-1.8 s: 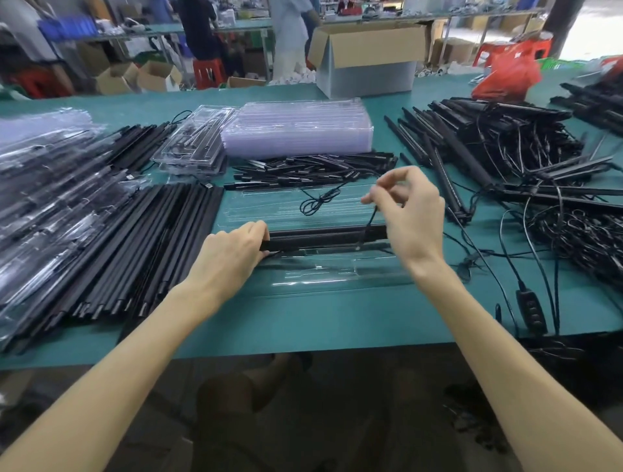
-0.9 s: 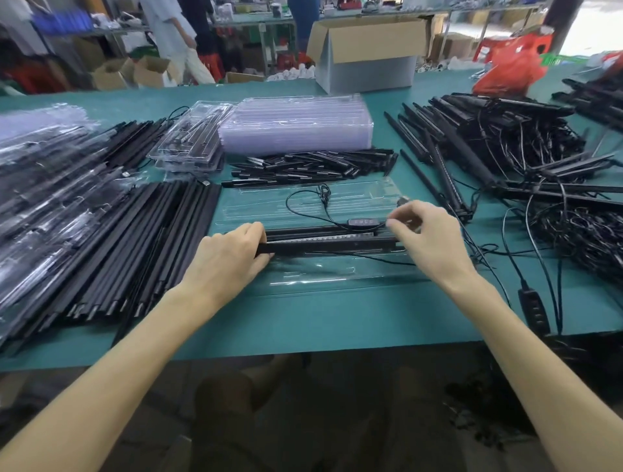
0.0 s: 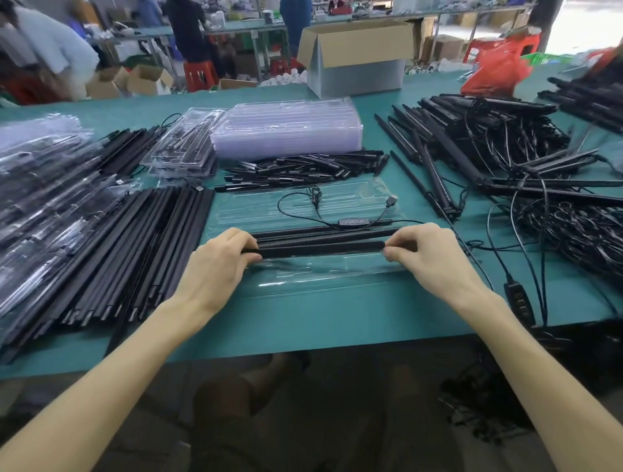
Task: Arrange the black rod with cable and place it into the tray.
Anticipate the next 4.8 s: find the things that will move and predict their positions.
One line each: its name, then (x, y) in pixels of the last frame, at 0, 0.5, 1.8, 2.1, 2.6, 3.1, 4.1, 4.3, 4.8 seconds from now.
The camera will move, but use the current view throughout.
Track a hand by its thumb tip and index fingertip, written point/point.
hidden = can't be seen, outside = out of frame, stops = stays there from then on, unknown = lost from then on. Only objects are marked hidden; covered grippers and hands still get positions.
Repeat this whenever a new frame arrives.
left hand: (257, 254)/(253, 250) (264, 245)/(254, 251) (269, 245)/(267, 238) (266, 244)/(268, 234) (269, 243)/(271, 234) (274, 244)/(274, 238) (268, 253)/(284, 254) (275, 253)/(283, 254) (332, 244)/(342, 226)
right hand: (386, 250)/(383, 254) (384, 241)/(380, 245) (360, 233)/(363, 238) (344, 250)/(353, 247) (353, 225)/(358, 235) (353, 217)/(357, 229) (356, 252)/(354, 253) (359, 253)/(354, 250) (364, 250)/(354, 246)

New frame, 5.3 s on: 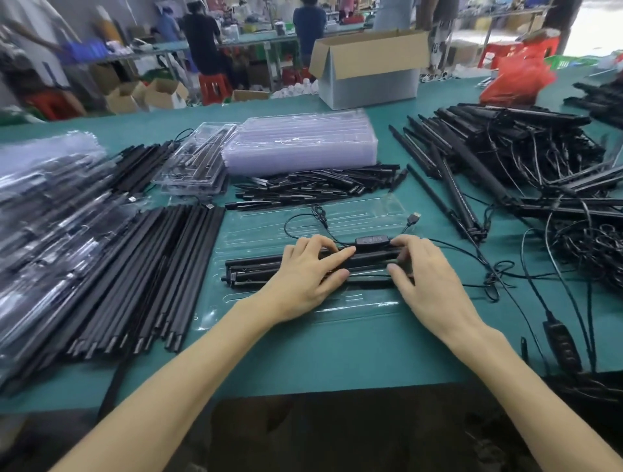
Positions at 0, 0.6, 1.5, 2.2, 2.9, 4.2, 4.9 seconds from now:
left hand: (345, 268)/(353, 244) (268, 264)/(268, 264) (305, 263)/(305, 257) (328, 269)/(322, 258) (328, 270)/(320, 256) (330, 271)/(321, 258) (338, 269)/(319, 258)
right hand: (391, 262)/(392, 245) (391, 264)/(387, 243) (382, 268)/(377, 248) (394, 272)/(386, 261) (426, 269)/(418, 268) (463, 145)/(458, 149) (418, 218)/(417, 251)

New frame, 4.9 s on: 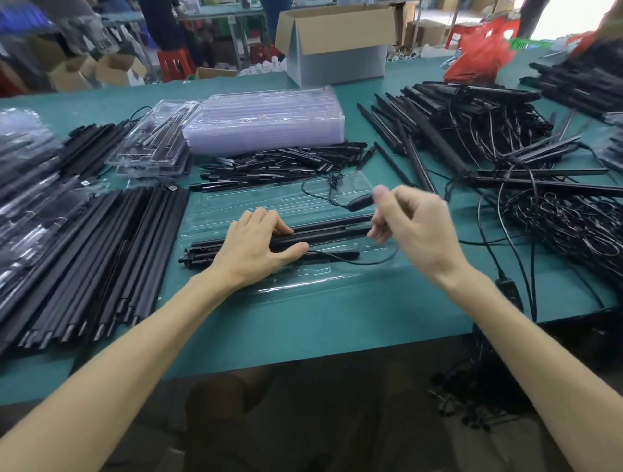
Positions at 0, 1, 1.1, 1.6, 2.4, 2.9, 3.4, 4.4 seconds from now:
left hand: (305, 244)/(286, 235) (316, 242)/(282, 237) (316, 243)/(282, 236) (315, 242)/(281, 236) (315, 241)/(282, 237) (315, 243)/(282, 238) (282, 209)/(277, 233) (286, 239)/(284, 236)
right hand: (378, 189)/(379, 222) (356, 228)/(351, 251) (356, 234)/(356, 258) (363, 256)/(370, 268) (393, 264)/(395, 246) (377, 279)/(386, 278) (313, 242)/(320, 239) (362, 262)/(356, 261)

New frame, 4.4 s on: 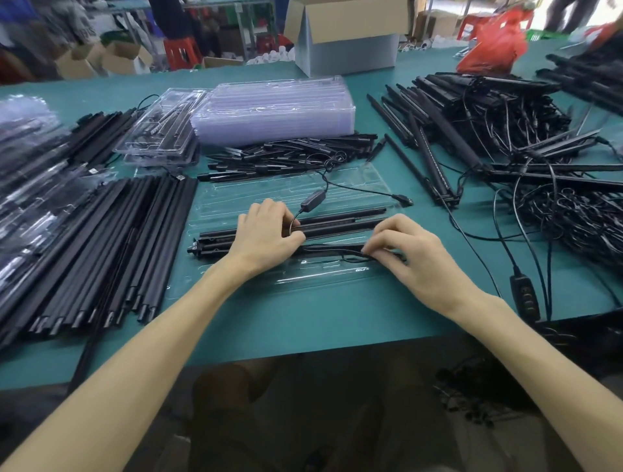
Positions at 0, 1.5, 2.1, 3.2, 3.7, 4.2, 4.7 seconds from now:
left hand: (296, 230)/(293, 226) (293, 261)/(281, 254) (294, 261)/(328, 248) (298, 191)/(297, 193) (283, 217)/(279, 211) (305, 200)/(306, 193) (286, 200)/(303, 205)
right hand: (374, 254)/(367, 253) (379, 259)/(389, 275) (379, 261)/(385, 273) (382, 256)/(382, 260) (372, 252)/(388, 263) (326, 252)/(331, 233) (345, 223)/(330, 224)

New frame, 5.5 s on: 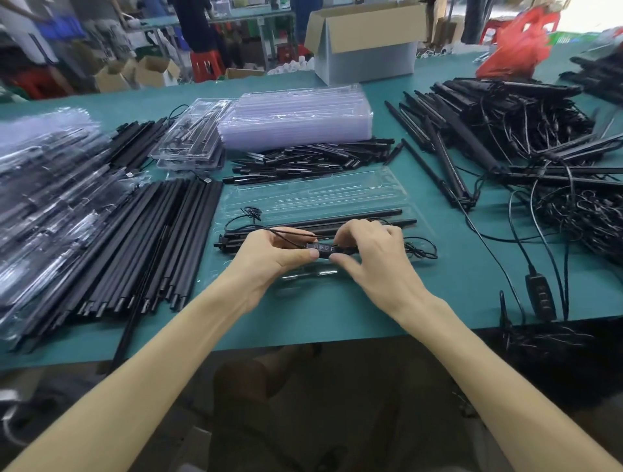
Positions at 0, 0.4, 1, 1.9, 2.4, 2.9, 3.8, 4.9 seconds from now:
left hand: (319, 257)/(314, 240) (297, 242)/(294, 263) (318, 262)/(318, 253) (318, 274)/(312, 262) (313, 267)/(314, 258) (345, 238)/(339, 227) (290, 217)/(289, 205) (382, 214)/(369, 234)
right hand: (331, 253)/(337, 242) (329, 263)/(334, 252) (335, 261)/(333, 254) (327, 265)/(330, 260) (357, 243)/(352, 239) (403, 246)/(410, 244) (388, 255)/(391, 250) (389, 245)/(400, 217)

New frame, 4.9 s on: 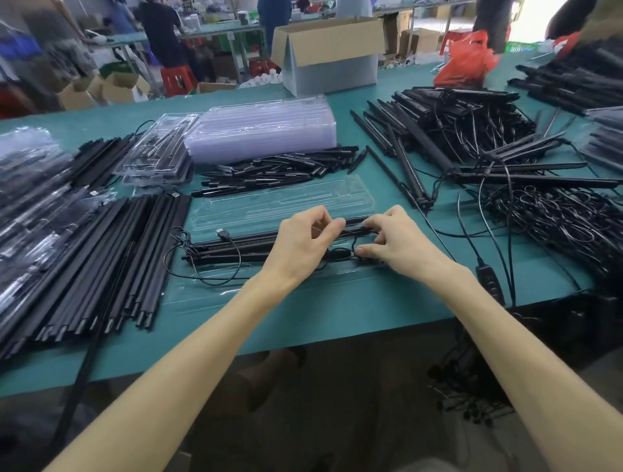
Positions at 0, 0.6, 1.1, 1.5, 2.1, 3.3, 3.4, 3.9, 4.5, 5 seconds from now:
left hand: (341, 219)/(331, 238) (364, 257)/(340, 234) (369, 252)/(342, 237) (371, 257)/(338, 238) (345, 235)/(343, 240) (336, 248)/(343, 236) (339, 255)/(344, 236) (349, 252)/(344, 244) (348, 258)/(341, 245) (344, 255)/(341, 242)
right hand: (352, 248)/(362, 221) (355, 246)/(369, 226) (364, 248)/(359, 249) (360, 246)/(361, 250) (364, 251)/(369, 254) (356, 255)/(360, 258) stops

